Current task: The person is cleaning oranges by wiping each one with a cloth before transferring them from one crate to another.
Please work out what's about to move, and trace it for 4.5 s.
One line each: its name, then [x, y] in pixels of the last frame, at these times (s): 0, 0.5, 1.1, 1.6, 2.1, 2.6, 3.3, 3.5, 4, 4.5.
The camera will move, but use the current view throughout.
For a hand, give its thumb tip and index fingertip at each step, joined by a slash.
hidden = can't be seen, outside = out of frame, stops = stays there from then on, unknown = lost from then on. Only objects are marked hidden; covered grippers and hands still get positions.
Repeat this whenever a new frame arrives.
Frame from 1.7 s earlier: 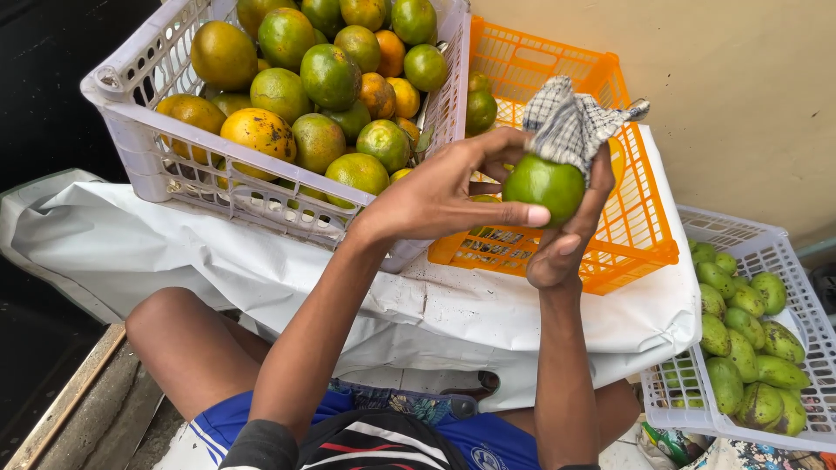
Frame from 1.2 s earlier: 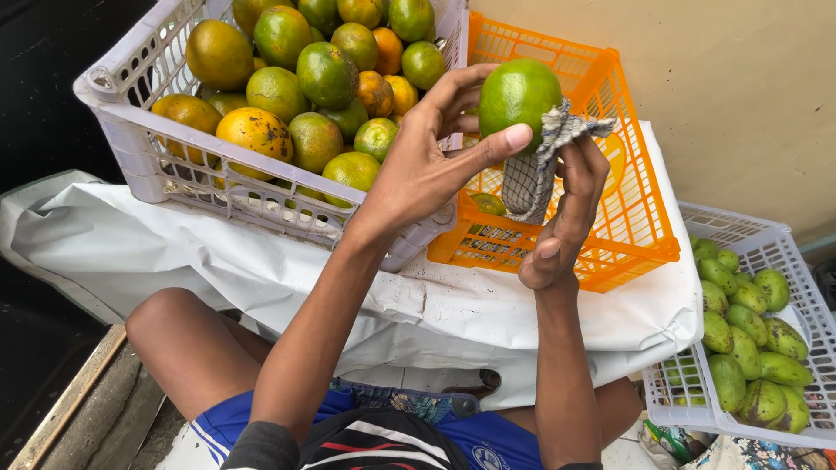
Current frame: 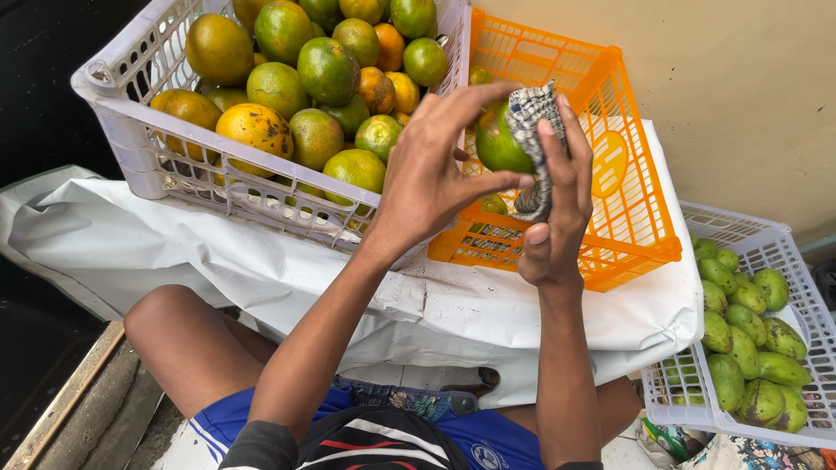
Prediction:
green orange: [509, 138] [534, 163] [532, 172] [528, 164] [518, 135] [518, 141] [530, 154] [536, 158] [523, 147] [523, 162]
checkered cloth: [536, 141] [561, 129] [545, 135] [556, 141] [552, 141] [547, 142] [565, 129] [568, 134] [564, 123] [558, 139]
left hand: [526, 188]/[514, 88] [533, 210]/[532, 119] [533, 217]/[529, 115] [553, 187]/[516, 138] [535, 178]/[519, 110] [528, 195]/[532, 97] [536, 208]/[534, 115] [538, 204]/[541, 114] [540, 193]/[508, 111] [542, 189]/[500, 130]
right hand: [546, 224]/[537, 122] [587, 210]/[574, 119] [564, 218]/[558, 126] [552, 231]/[562, 131] [557, 222]/[568, 125] [561, 220]/[560, 123] [576, 213]/[578, 117] [596, 214]/[573, 127] [535, 216]/[588, 127] [493, 182]/[578, 130]

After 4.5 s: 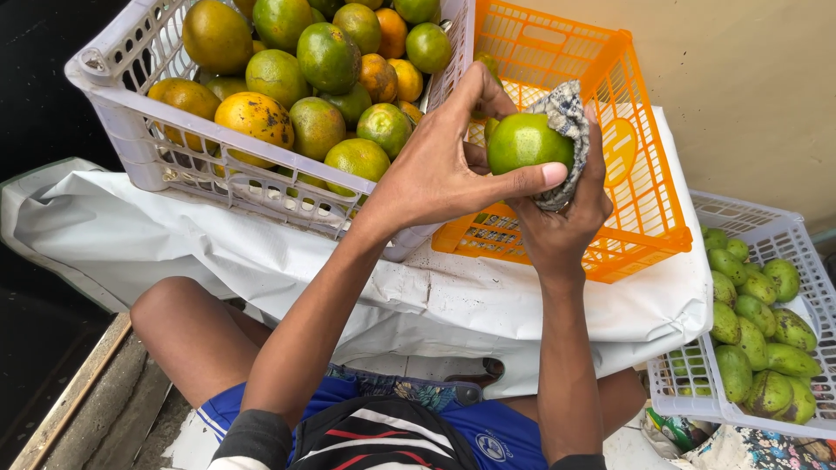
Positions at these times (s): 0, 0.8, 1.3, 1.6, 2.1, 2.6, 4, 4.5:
green orange: [529, 151] [525, 141] [533, 135] [515, 96] [514, 144] [528, 153] [518, 107] [526, 134]
checkered cloth: [566, 128] [571, 129] [572, 116] [547, 128] [534, 113] [554, 112] [515, 189] [572, 109]
left hand: [549, 180]/[505, 119] [539, 156]/[536, 124] [534, 165]/[507, 127] [532, 136]/[519, 59] [527, 187]/[516, 80] [538, 208]/[535, 109] [537, 168]/[521, 62] [536, 195]/[541, 93]
right hand: [497, 173]/[587, 118] [517, 182]/[589, 114] [568, 170]/[592, 111] [500, 213]/[543, 118] [552, 192]/[541, 107] [587, 193]/[569, 98] [617, 136]/[516, 105] [610, 159]/[575, 95]

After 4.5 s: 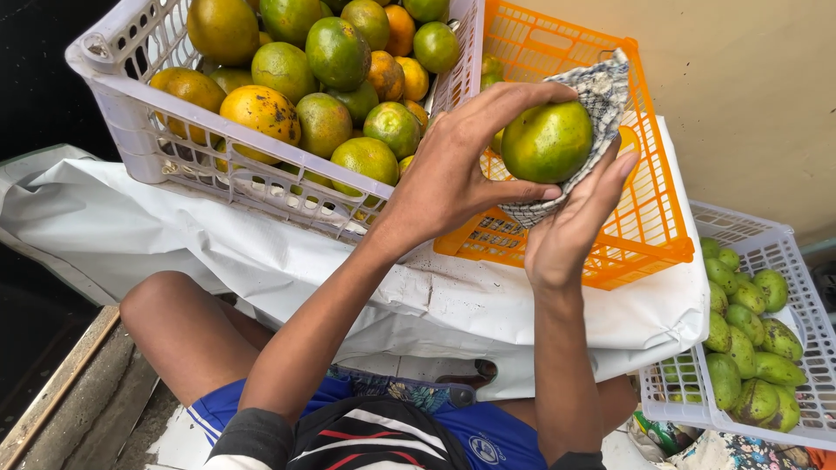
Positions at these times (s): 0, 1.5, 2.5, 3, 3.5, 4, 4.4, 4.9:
green orange: [546, 138] [539, 133] [544, 139] [547, 142] [551, 151] [533, 161] [559, 128] [576, 163]
checkered cloth: [594, 115] [568, 114] [558, 112] [569, 115] [571, 108] [541, 128] [578, 114] [562, 101]
left hand: [553, 201]/[566, 98] [525, 179]/[546, 79] [512, 180]/[536, 84] [522, 183]/[550, 93] [514, 200]/[562, 85] [494, 173]/[544, 56] [544, 184]/[542, 46] [561, 224]/[581, 122]
right hand: [633, 167]/[596, 101] [561, 149]/[548, 120] [561, 140]/[571, 88] [517, 152]/[570, 93] [555, 147]/[549, 119] [521, 157]/[542, 100] [599, 144]/[550, 123] [649, 142]/[565, 124]

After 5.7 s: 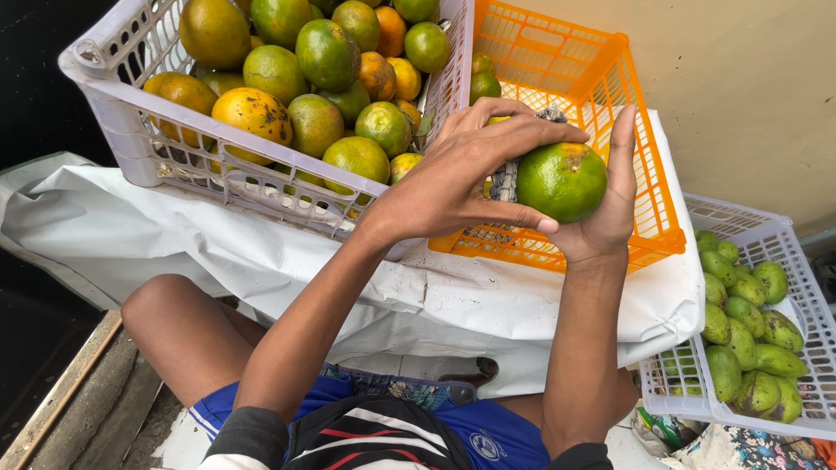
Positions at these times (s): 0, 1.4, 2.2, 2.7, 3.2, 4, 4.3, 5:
green orange: [560, 181] [552, 132] [492, 160] [487, 155] stops
checkered cloth: [512, 167] [589, 182] stops
yellow-green orange: [360, 26] [360, 26] [360, 26] [360, 26] [360, 26] [364, 26] [384, 7] outside
left hand: [544, 233]/[572, 143] [544, 182]/[537, 88] [479, 180]/[492, 149] [505, 48]/[539, 54] outside [378, 52]/[367, 1] [398, 1]/[358, 20] outside
right hand: [635, 122]/[561, 110] [613, 156]/[611, 164] [608, 166]/[608, 168] [607, 169]/[608, 169] [605, 171]/[607, 172] [602, 167]/[605, 168] [603, 168]/[604, 169] [613, 166]/[600, 171]

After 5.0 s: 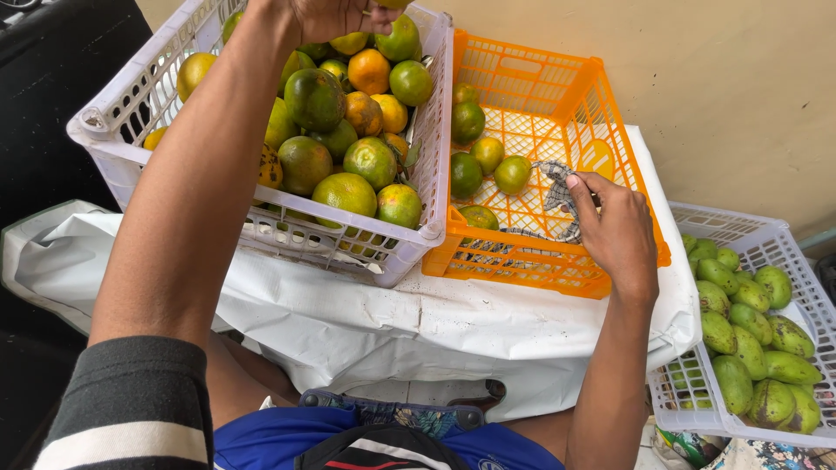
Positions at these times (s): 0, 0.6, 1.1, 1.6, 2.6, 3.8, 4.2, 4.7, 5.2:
checkered cloth: [558, 197] [561, 199] [581, 183] [498, 130] [514, 134] [524, 127] [525, 135] stops
yellow-green orange: [392, 3] outside [502, 136] [482, 156] [484, 145] [506, 163] [490, 152] [500, 150] [502, 168]
left hand: outside [475, 21]/outside [481, 182]/[514, 96] [482, 191]/[478, 132] [487, 183]/[483, 105] [502, 195]/[503, 125] [485, 193]/[497, 109] [489, 191]/[499, 110] [504, 206]/[506, 130]
right hand: [581, 175]/[572, 182] [576, 184]/[579, 186] [601, 158]/[598, 158] [515, 180]/[510, 124] [499, 185]/[516, 128] [504, 176]/[540, 108] [495, 171]/[528, 128] [492, 174]/[507, 152] [515, 185]/[539, 126]

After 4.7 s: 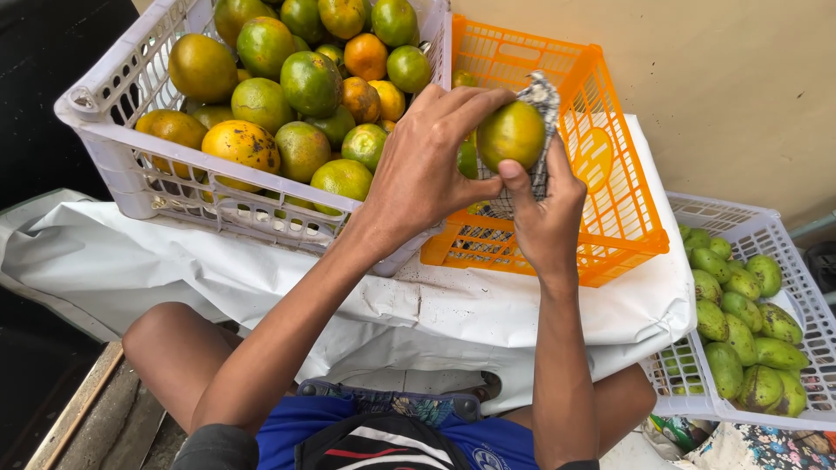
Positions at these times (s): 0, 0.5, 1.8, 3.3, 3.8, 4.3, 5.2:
checkered cloth: [542, 120] [540, 118] [525, 130] [516, 112] [505, 119] stops
yellow-green orange: [511, 136] [513, 154] [503, 160] [490, 131] [475, 93] [471, 118] [489, 159]
left hand: [495, 178]/[509, 95] [510, 194]/[514, 115] [500, 190]/[509, 112] [505, 175]/[485, 80] [484, 143]/[478, 45] [482, 152]/[481, 80] [506, 200]/[489, 147]
right hand: [500, 161]/[514, 138] [524, 172]/[548, 112] [544, 191]/[528, 113] [504, 195]/[527, 106] [485, 207]/[511, 121] [475, 204]/[502, 117] [515, 184]/[514, 111]

